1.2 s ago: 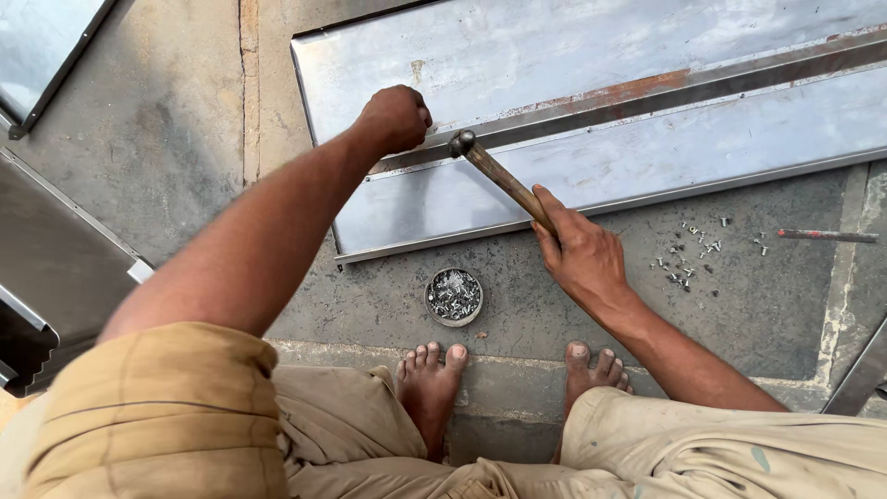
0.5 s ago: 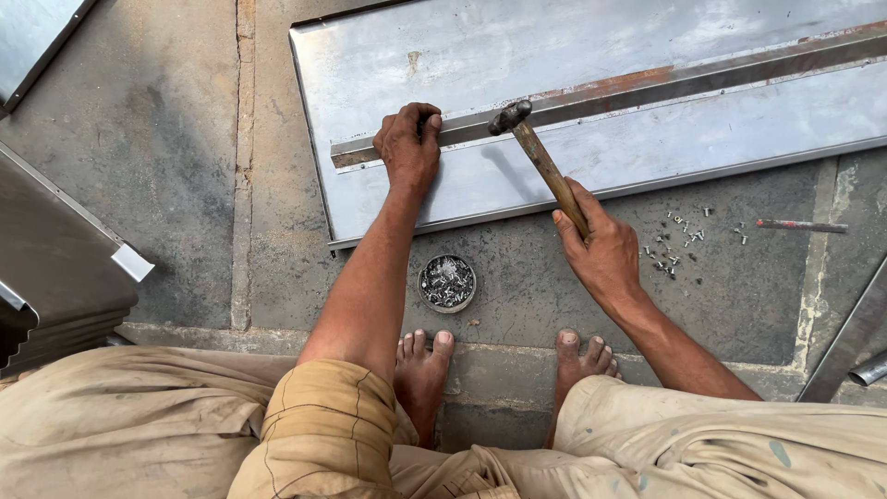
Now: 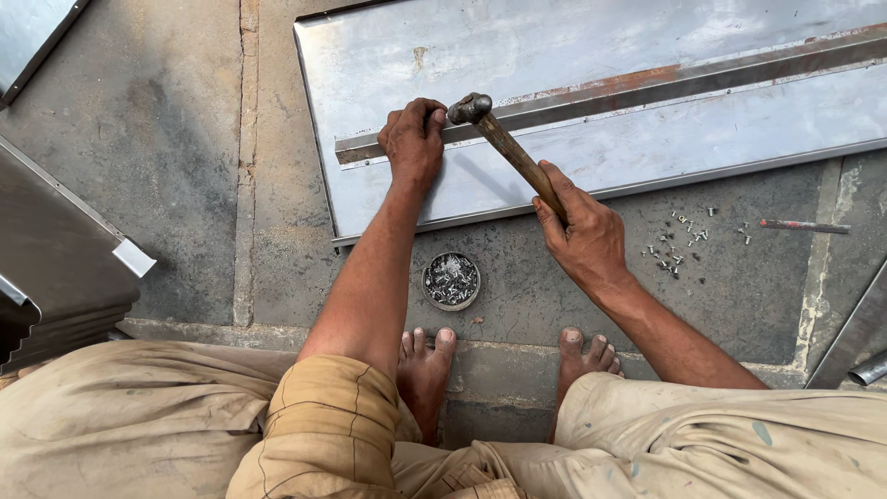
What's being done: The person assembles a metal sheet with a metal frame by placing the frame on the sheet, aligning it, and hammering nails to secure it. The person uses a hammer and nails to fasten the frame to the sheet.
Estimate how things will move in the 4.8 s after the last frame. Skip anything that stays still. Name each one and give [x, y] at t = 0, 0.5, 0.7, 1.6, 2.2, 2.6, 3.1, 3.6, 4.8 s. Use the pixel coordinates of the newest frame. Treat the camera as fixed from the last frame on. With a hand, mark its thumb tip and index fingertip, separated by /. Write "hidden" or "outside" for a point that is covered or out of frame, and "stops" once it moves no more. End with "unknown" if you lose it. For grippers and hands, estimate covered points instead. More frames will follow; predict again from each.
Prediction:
ball-peen hammer with wooden handle: [511, 151] [521, 152] [528, 149] [518, 165] [542, 163] [526, 158] [533, 164] [537, 154] [539, 164]
left hand: [442, 112]/[442, 115] [444, 106]/[444, 108] [444, 101]/[445, 104] [444, 114]/[445, 116] [455, 131]/[454, 126] [454, 126]/[453, 125] [453, 126]/[453, 124] [451, 119]/[449, 119] [460, 138]/[460, 129]
right hand: [537, 207]/[545, 167] [538, 215]/[554, 200] [538, 215]/[559, 197] [540, 215]/[549, 175] [553, 218]/[571, 186] [541, 212]/[557, 174] [541, 217]/[560, 195] [542, 214]/[559, 201] [552, 217]/[567, 184]

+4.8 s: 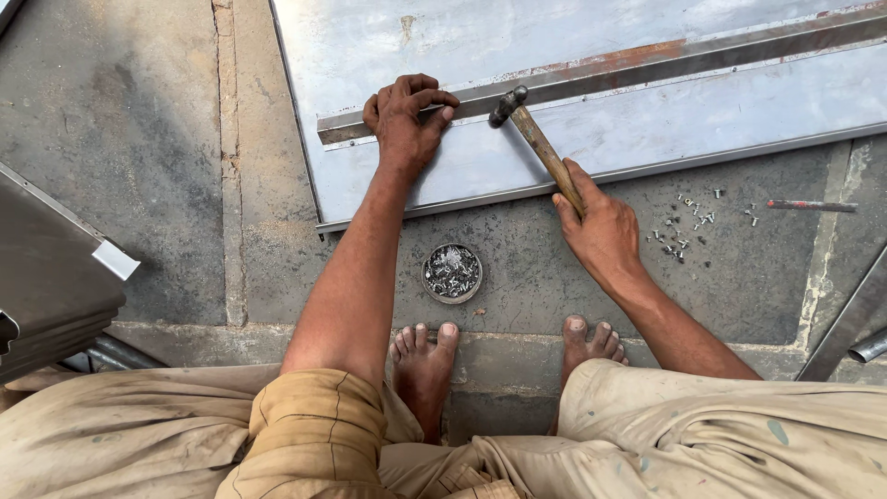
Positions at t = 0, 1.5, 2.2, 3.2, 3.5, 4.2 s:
ball-peen hammer with wooden handle: [541, 144] [587, 161] hidden [631, 101] [614, 104] [614, 116]
left hand: [457, 119]/[456, 109] [464, 130]/[461, 118] [424, 131]/[437, 80] [492, 113]/[498, 101] [483, 124]/[485, 115] [468, 120]/[466, 110]
right hand: [555, 201]/[570, 165] [593, 227]/[610, 198] [864, 248]/[858, 197] [621, 211]/[625, 225] [612, 213]/[612, 230] [609, 217]/[610, 237]

